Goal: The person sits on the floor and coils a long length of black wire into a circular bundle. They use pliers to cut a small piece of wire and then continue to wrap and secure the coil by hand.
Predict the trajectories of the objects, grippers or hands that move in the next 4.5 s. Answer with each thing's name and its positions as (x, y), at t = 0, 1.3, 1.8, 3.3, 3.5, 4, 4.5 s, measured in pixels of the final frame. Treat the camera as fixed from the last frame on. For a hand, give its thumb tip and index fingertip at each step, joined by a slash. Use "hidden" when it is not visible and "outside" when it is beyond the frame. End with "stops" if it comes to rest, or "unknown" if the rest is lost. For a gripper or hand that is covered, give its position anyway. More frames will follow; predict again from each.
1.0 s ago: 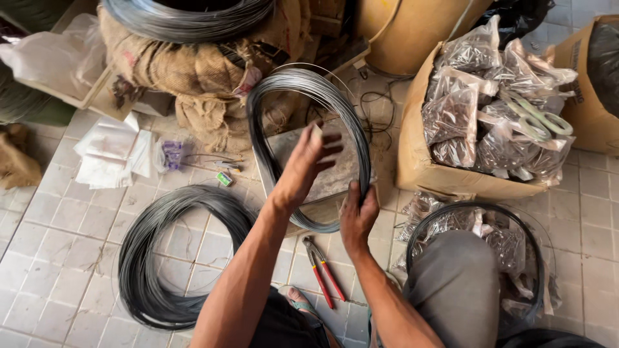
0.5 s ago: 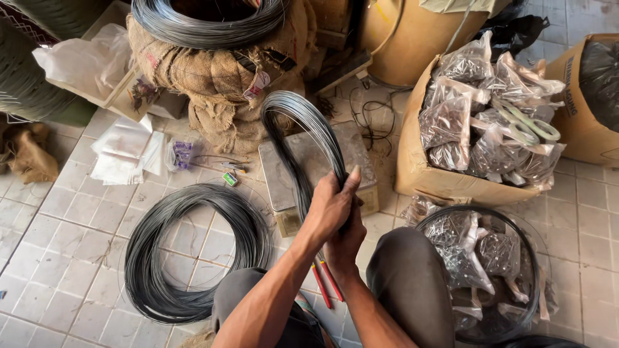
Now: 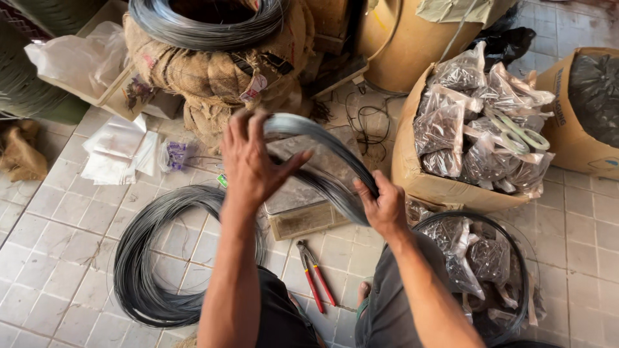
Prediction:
small coil of black wire: (314, 166) (316, 142) (313, 145) (330, 165) (334, 165) stops
left hand: (305, 151)/(270, 117) (268, 147)/(262, 161) (276, 150)/(273, 155) (338, 131)/(324, 156) (343, 133)/(328, 157) (338, 125)/(327, 150) (346, 126)/(333, 150)
right hand: (355, 182)/(363, 190) (370, 121)/(372, 122) (386, 109)/(372, 84) (339, 139)/(348, 144) (341, 132)/(349, 132) (351, 169)/(348, 152) (355, 129)/(369, 118)

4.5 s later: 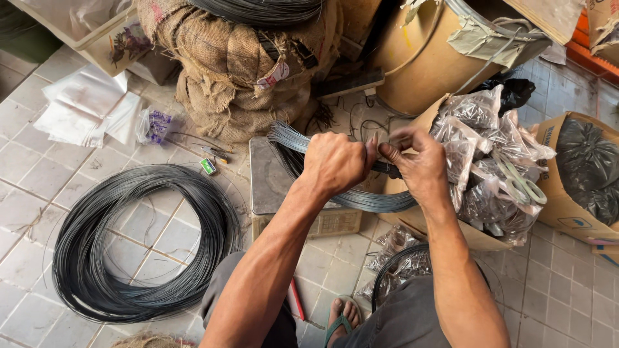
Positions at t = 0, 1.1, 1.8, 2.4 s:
right hand: (377, 146)/(392, 137) (372, 178)/(371, 169) (385, 157)/(380, 158) (363, 192)/(369, 186)

